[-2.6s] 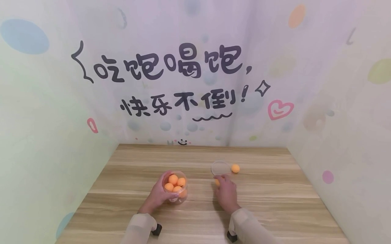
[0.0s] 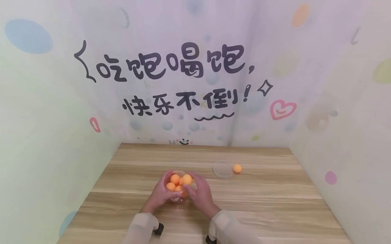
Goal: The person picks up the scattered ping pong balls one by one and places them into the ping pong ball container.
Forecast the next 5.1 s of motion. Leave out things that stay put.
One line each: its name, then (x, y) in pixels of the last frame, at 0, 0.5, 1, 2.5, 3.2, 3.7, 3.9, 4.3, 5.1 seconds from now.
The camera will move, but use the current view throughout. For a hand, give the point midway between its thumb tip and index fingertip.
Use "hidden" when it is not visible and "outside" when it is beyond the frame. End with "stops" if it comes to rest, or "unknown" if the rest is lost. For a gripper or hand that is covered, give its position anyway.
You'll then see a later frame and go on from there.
orange ping pong ball: (187, 180) (183, 181) (182, 181) (176, 181) stops
right hand: (185, 179) (181, 180) (180, 179) (185, 183) (191, 185) (197, 183) (197, 183) (200, 183) (209, 178)

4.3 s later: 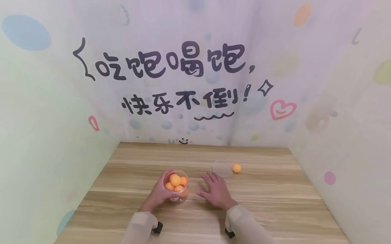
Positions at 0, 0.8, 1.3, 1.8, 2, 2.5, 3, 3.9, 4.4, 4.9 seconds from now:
orange ping pong ball: (236, 168) (236, 168) (236, 168) (236, 168) (236, 168) (236, 168) (236, 168) (238, 167) (237, 170) (231, 175)
right hand: (199, 183) (209, 178) (213, 176) (219, 175) (221, 174) (224, 173) (224, 172) (228, 174) stops

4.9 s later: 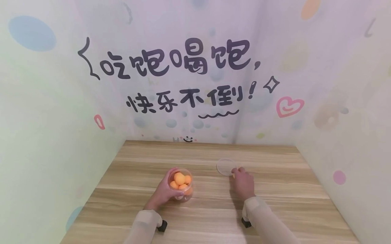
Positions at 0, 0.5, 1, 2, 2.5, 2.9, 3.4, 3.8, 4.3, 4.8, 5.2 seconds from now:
clear plastic ball container: (181, 184) (181, 184) (181, 184) (181, 184) (181, 184) (181, 185) (181, 184) (180, 184) (182, 183) (183, 180) (185, 177)
orange ping pong ball: (180, 179) (180, 179) (180, 179) (180, 179) (180, 179) (180, 179) (180, 179) (176, 176) (177, 175) (178, 173) (180, 170)
orange ping pong ball: (236, 174) (229, 178) (222, 179) (208, 180) (197, 179) (190, 179) (187, 178) (185, 178) (187, 177) (188, 174) (190, 171)
left hand: (181, 179) (180, 179) (180, 179) (181, 179) (180, 179) (180, 180) (180, 179) (179, 179) (180, 177) (182, 174) (182, 171)
right hand: (233, 174) (228, 178) (219, 179) (205, 179) (195, 178) (189, 178) (186, 177) (184, 177) (187, 176) (192, 178) (199, 180)

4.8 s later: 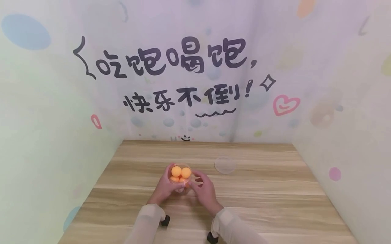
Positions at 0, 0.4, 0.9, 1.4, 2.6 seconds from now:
clear plastic ball container: (181, 179) (182, 176) (183, 174) (184, 172) (188, 168)
orange ping pong ball: (176, 171) (177, 169) (178, 166) (180, 164) (183, 162)
orange ping pong ball: (186, 173) (187, 170) (188, 167) (189, 165) (193, 160)
right hand: (190, 177) (197, 178) (201, 182) (203, 183) (207, 185)

